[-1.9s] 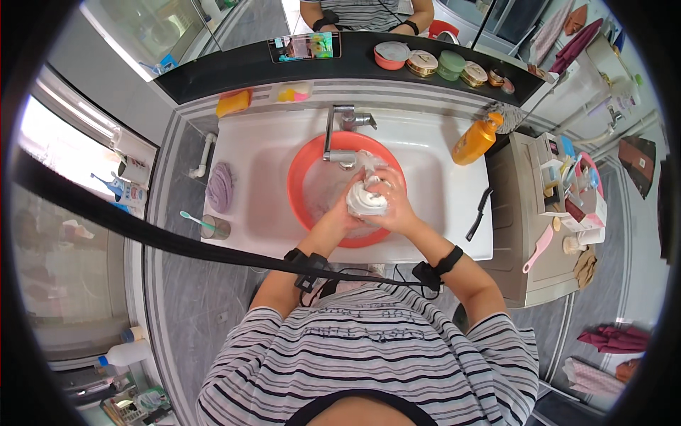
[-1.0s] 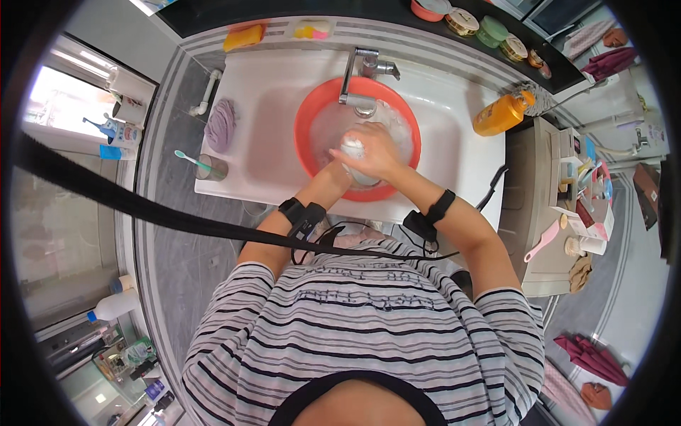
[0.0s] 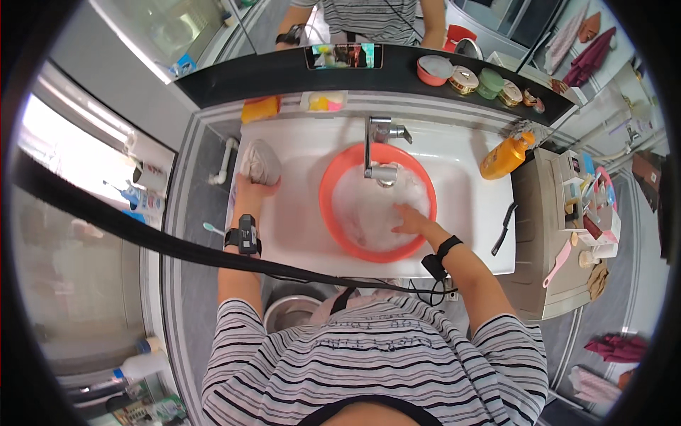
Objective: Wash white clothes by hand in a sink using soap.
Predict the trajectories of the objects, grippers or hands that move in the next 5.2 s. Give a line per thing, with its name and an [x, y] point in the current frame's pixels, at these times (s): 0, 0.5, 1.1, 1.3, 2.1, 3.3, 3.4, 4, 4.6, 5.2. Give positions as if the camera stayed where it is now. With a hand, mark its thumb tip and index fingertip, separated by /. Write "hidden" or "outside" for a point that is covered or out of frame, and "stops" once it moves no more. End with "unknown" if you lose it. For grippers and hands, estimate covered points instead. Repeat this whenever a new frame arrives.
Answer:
small white garment: [261, 163] [252, 146] stops
large white garment: [383, 210] [383, 210] [374, 220] [380, 215] [395, 213] [389, 218] [389, 219] [415, 203] [410, 202] [422, 199]
left hand: [248, 166]/[262, 165] [242, 156]/[253, 155] [344, 211]/[342, 195] [368, 228]/[365, 201] [363, 225]/[359, 206] [373, 232]/[379, 216] [371, 227]/[378, 214] [380, 205]/[384, 189] [400, 227]/[385, 191] [420, 189]/[423, 181]
right hand: [392, 233]/[393, 207] [388, 241]/[389, 217] [379, 222]/[373, 216] [384, 210]/[375, 201] [432, 206]/[421, 189] [400, 228]/[399, 205] [402, 231]/[403, 208] [455, 173]/[450, 170] [419, 176]/[410, 171] [436, 194]/[448, 168]

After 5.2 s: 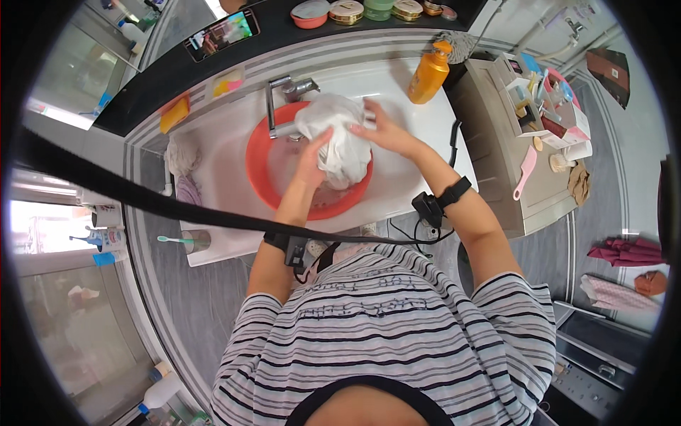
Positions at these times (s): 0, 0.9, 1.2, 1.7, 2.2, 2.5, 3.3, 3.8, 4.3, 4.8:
large white garment: [338, 141] [319, 134] [319, 165] [310, 166] [327, 179] [322, 170] [330, 150] [319, 159] [341, 161] [348, 154]
left hand: [332, 132]/[337, 123] [323, 121]/[319, 103] [329, 172]/[328, 156] [292, 175]/[270, 157] [325, 192]/[313, 170] [303, 176]/[287, 164] [314, 167]/[331, 178] [324, 158]/[346, 157] [328, 150]/[340, 146] [325, 150]/[342, 141]
right hand: [350, 130]/[362, 101] [334, 120]/[330, 105] [336, 168]/[335, 154] [327, 167]/[326, 143] [334, 174]/[336, 149] [333, 159]/[338, 148] [331, 120]/[328, 111] [316, 176]/[323, 171] [356, 137]/[362, 136] [372, 134]/[372, 142]

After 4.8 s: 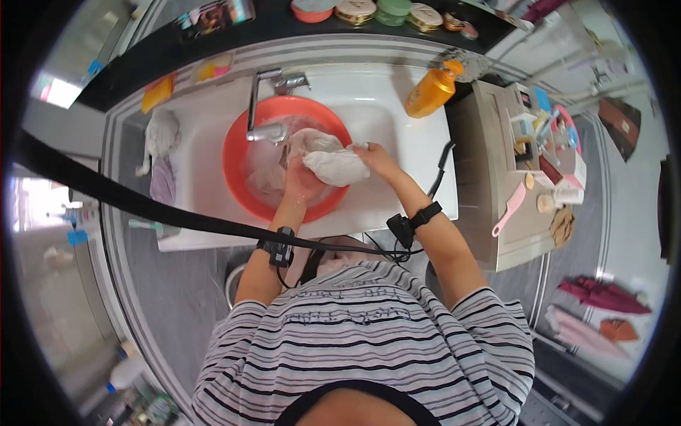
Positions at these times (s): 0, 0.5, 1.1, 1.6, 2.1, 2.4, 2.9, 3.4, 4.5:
large white garment: [328, 161] [334, 162] [376, 102] [386, 93] [387, 91] [391, 92] [347, 141] [355, 147] [364, 112]
left hand: [305, 153]/[324, 147] [317, 145]/[341, 141] [399, 88]/[404, 85] [404, 73]/[414, 73] [389, 67]/[402, 65] [388, 70]/[401, 69] [355, 142]/[369, 141] [349, 141]/[360, 138] [397, 99]/[392, 89]
right hand: [357, 144]/[356, 151] [425, 96]/[429, 103] [430, 63]/[434, 65] [423, 62]/[424, 63] [423, 65]/[422, 62] [422, 64]/[421, 62] [430, 67]/[428, 64] [422, 63]/[417, 63] [405, 64]/[402, 60]

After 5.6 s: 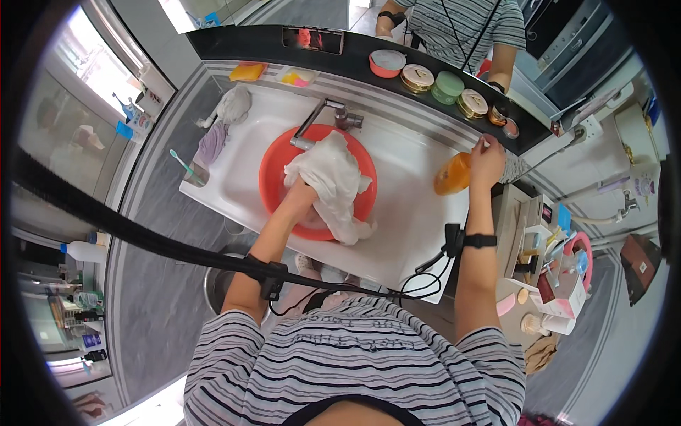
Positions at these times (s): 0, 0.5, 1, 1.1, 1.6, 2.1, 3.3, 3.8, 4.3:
large white garment: [333, 181] [309, 191] [306, 188] [304, 186] [323, 187] [325, 194] [312, 189] [310, 179] [322, 195]
left hand: [331, 180]/[330, 163] [336, 208]/[343, 191] [323, 192]/[332, 187] [320, 188]/[331, 184] [303, 172]/[317, 165] [301, 171]/[319, 167] [282, 169]/[298, 167] [305, 165]/[333, 183] [330, 184]/[339, 192]
right hand: [477, 137]/[480, 139] [311, 179]/[319, 159] [310, 190]/[325, 175] [308, 190]/[321, 173] [357, 201]/[352, 205] [365, 195]/[358, 188] [363, 176]/[359, 169] [306, 190]/[319, 187] [336, 181]/[343, 185]

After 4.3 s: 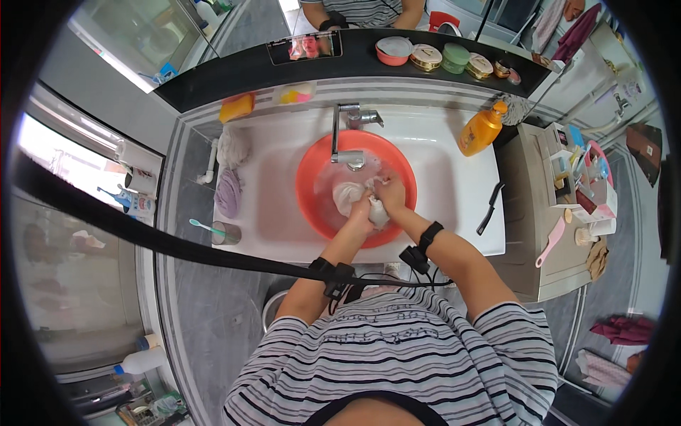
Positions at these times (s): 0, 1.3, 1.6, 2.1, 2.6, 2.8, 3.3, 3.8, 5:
left hand: [364, 187]/[375, 190] [340, 188]/[354, 185] [355, 178]/[376, 180] [357, 182]/[376, 182] [360, 183]/[378, 187] [357, 182]/[373, 187] [355, 185]/[366, 193] [360, 180]/[376, 184] [344, 198]/[353, 196]
right hand: [372, 181]/[378, 182] [364, 186]/[370, 181] [380, 174]/[389, 165] [366, 176]/[373, 176] [367, 182]/[373, 184] [361, 204]/[369, 207] [366, 183]/[372, 186] [374, 174]/[379, 175] [371, 187]/[371, 183]

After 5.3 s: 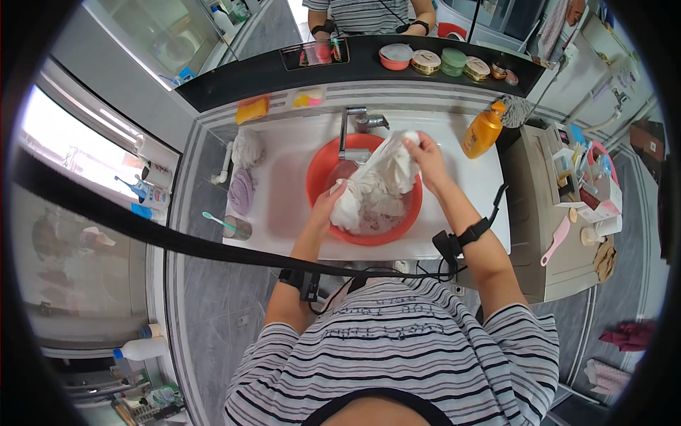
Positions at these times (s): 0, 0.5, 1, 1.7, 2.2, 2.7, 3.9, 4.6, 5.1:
large white garment: [375, 186] [381, 153] [372, 188] [360, 194] stops
left hand: [340, 183]/[348, 186] [321, 174]/[323, 167] [330, 206]/[320, 202] [359, 175]/[365, 180] [373, 175]/[386, 170] [359, 175]/[380, 165] [386, 182]/[395, 180] [374, 182]/[385, 179] [374, 168]/[392, 167]
right hand: [402, 141]/[399, 139] [447, 83]/[437, 77] [410, 141]/[408, 141] [367, 169]/[369, 169] [375, 174]/[390, 165] [387, 165]/[399, 165] [386, 178]/[391, 182] [378, 174]/[384, 176] [376, 178]/[388, 174]

